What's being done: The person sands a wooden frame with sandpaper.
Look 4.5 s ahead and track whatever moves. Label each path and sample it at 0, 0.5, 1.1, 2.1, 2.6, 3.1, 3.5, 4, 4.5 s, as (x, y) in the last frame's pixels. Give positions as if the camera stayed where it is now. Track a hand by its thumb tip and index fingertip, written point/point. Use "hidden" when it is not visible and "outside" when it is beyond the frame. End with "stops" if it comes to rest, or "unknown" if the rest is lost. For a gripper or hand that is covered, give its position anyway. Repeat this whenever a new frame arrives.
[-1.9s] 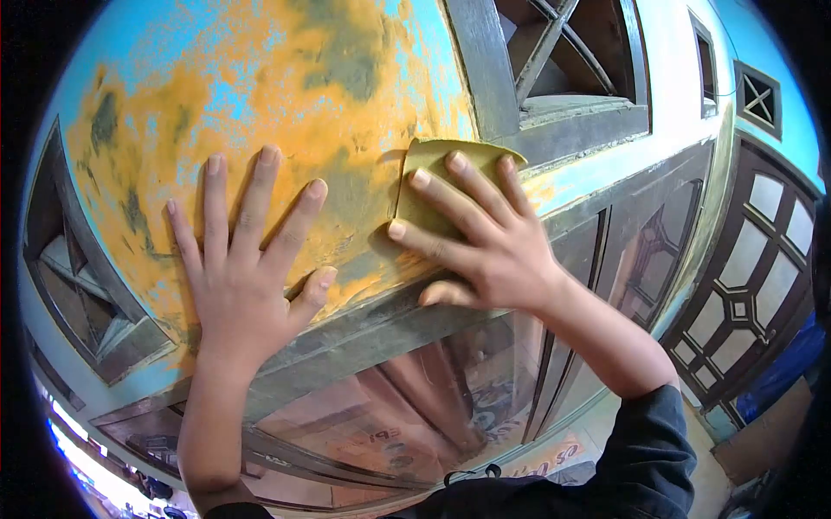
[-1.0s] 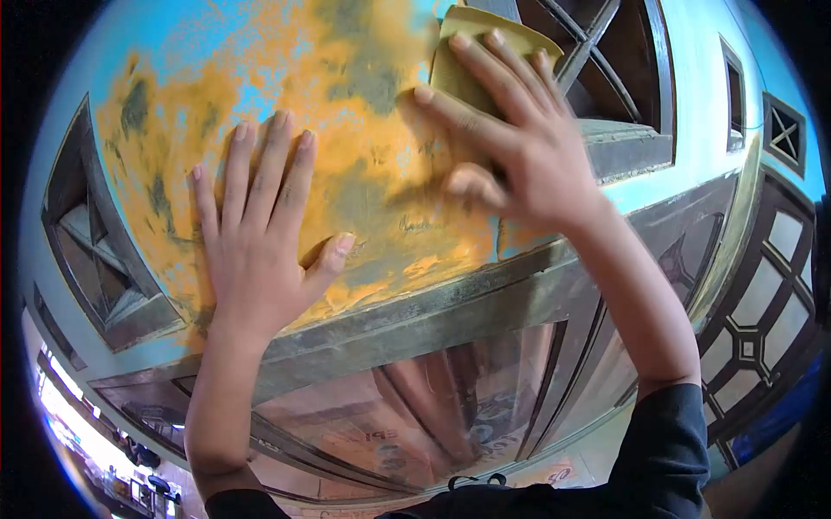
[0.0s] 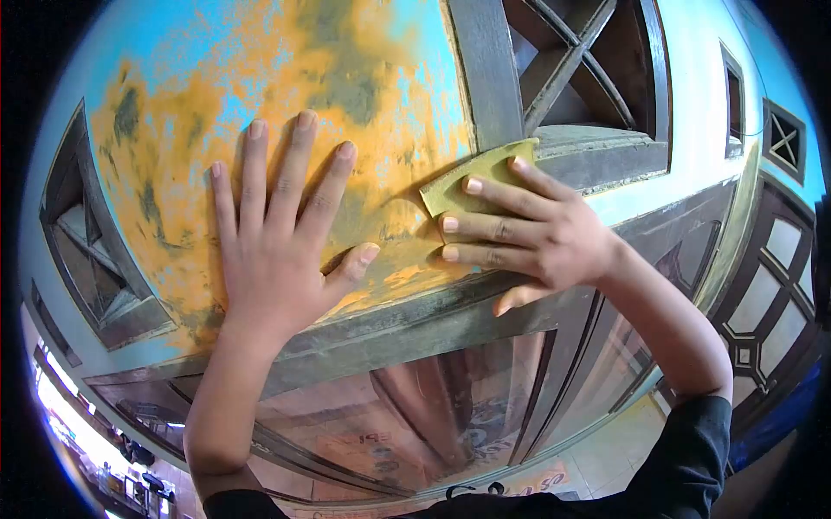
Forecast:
yellow-green sandpaper sheet: (483, 195) (482, 212) (468, 226) (474, 163) (461, 98) (324, 102) (235, 79) (196, 63) (193, 185)
right hand: (493, 300)/(445, 238) (476, 324)/(433, 255) (472, 322)/(438, 252) (472, 299)/(431, 211) (450, 230)/(413, 136) (323, 243)/(278, 151) (234, 198)/(201, 114) (205, 196)/(183, 103) (210, 304)/(185, 229)

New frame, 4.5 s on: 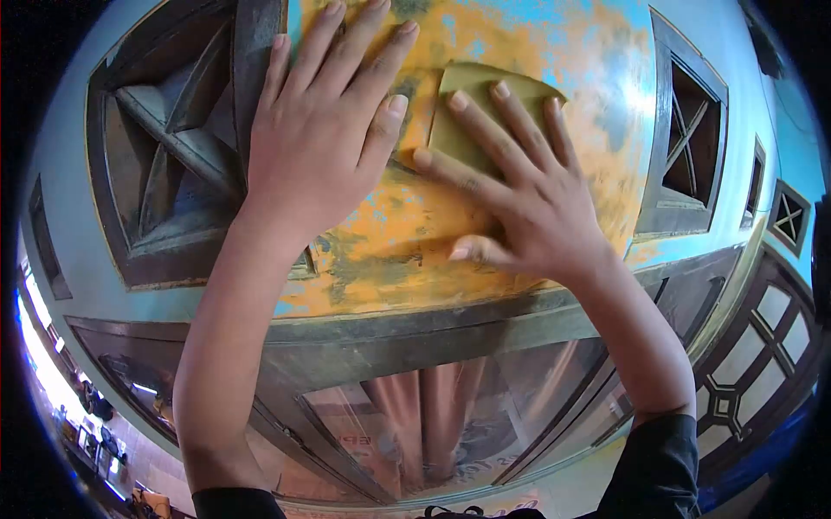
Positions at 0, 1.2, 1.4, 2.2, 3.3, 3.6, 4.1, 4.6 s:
yellow-green sandpaper sheet: (493, 119) (588, 116) (515, 196) (513, 254) (419, 232) (402, 200) (390, 87) (393, 258)
left hand: (404, 93)/(396, 29) (398, 97)/(390, 30) (398, 97)/(390, 30) (401, 118)/(393, 28) (329, 299)/(303, 230) (318, 278)/(280, 198) unknown
right hand: (441, 250)/(424, 156) (528, 193)/(532, 116) (457, 295)/(447, 214) (459, 333)/(457, 263) (393, 318)/(369, 242) (372, 314)/(344, 241) (358, 211)/(332, 122) (379, 334)/(345, 276)

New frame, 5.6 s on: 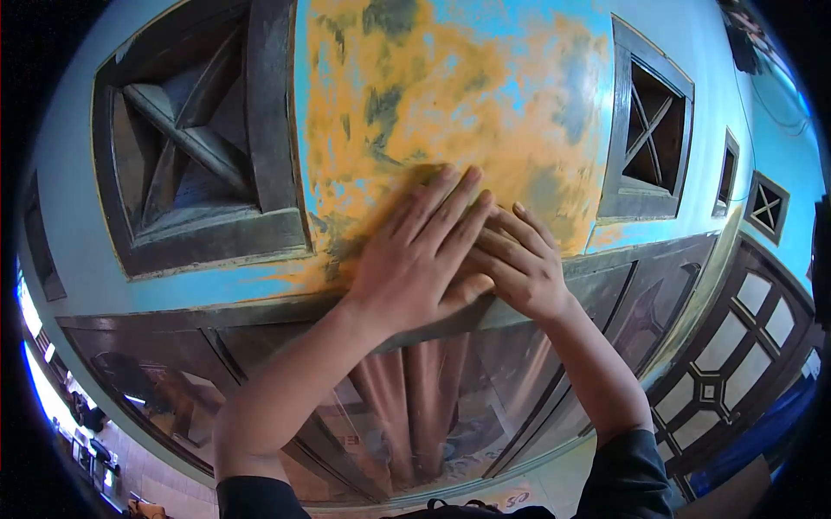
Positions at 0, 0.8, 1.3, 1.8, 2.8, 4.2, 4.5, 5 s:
yellow-green sandpaper sheet: hidden (424, 39) (501, 70) (553, 75) (490, 12) hidden hidden (386, 148)
left hand: (495, 291)/(498, 209) (478, 121)/(479, 43) (533, 168)/(537, 83) (563, 153)/(584, 91) (530, 86)/(535, 18) outside outside (457, 237)/(452, 153)
right hand: (482, 270)/(472, 253) (559, 207)/(563, 170) (564, 217)/(570, 177) (558, 223)/(562, 188) (563, 100)/(558, 58) (568, 23)/outside (562, 31)/outside (531, 264)/(540, 220)

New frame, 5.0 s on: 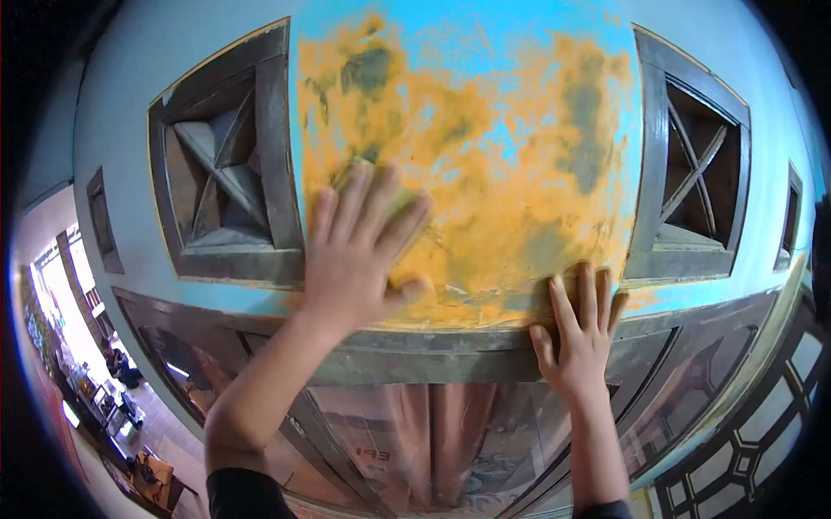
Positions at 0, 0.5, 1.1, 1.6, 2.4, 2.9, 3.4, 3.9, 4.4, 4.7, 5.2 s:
yellow-green sandpaper sheet: (371, 202) (333, 276) (230, 297) (242, 307) (218, 299) (247, 299) (274, 318) (244, 300) (302, 316) (316, 327) (313, 277)
left hand: (441, 293)/(440, 207) (379, 317)/(362, 271) (293, 324)/(245, 285) (280, 335)/(242, 295) (268, 330)/(230, 291) (297, 341)/(256, 291) (327, 365)/(280, 310) (288, 337)/(258, 292) (350, 373)/(316, 311) (364, 374)/(334, 314) (376, 336)/(331, 268)
right hand: (538, 326)/(552, 280) (537, 345)/(560, 301) (535, 351)/(563, 305) (512, 352)/(553, 310) (415, 323)/(445, 282) unknown

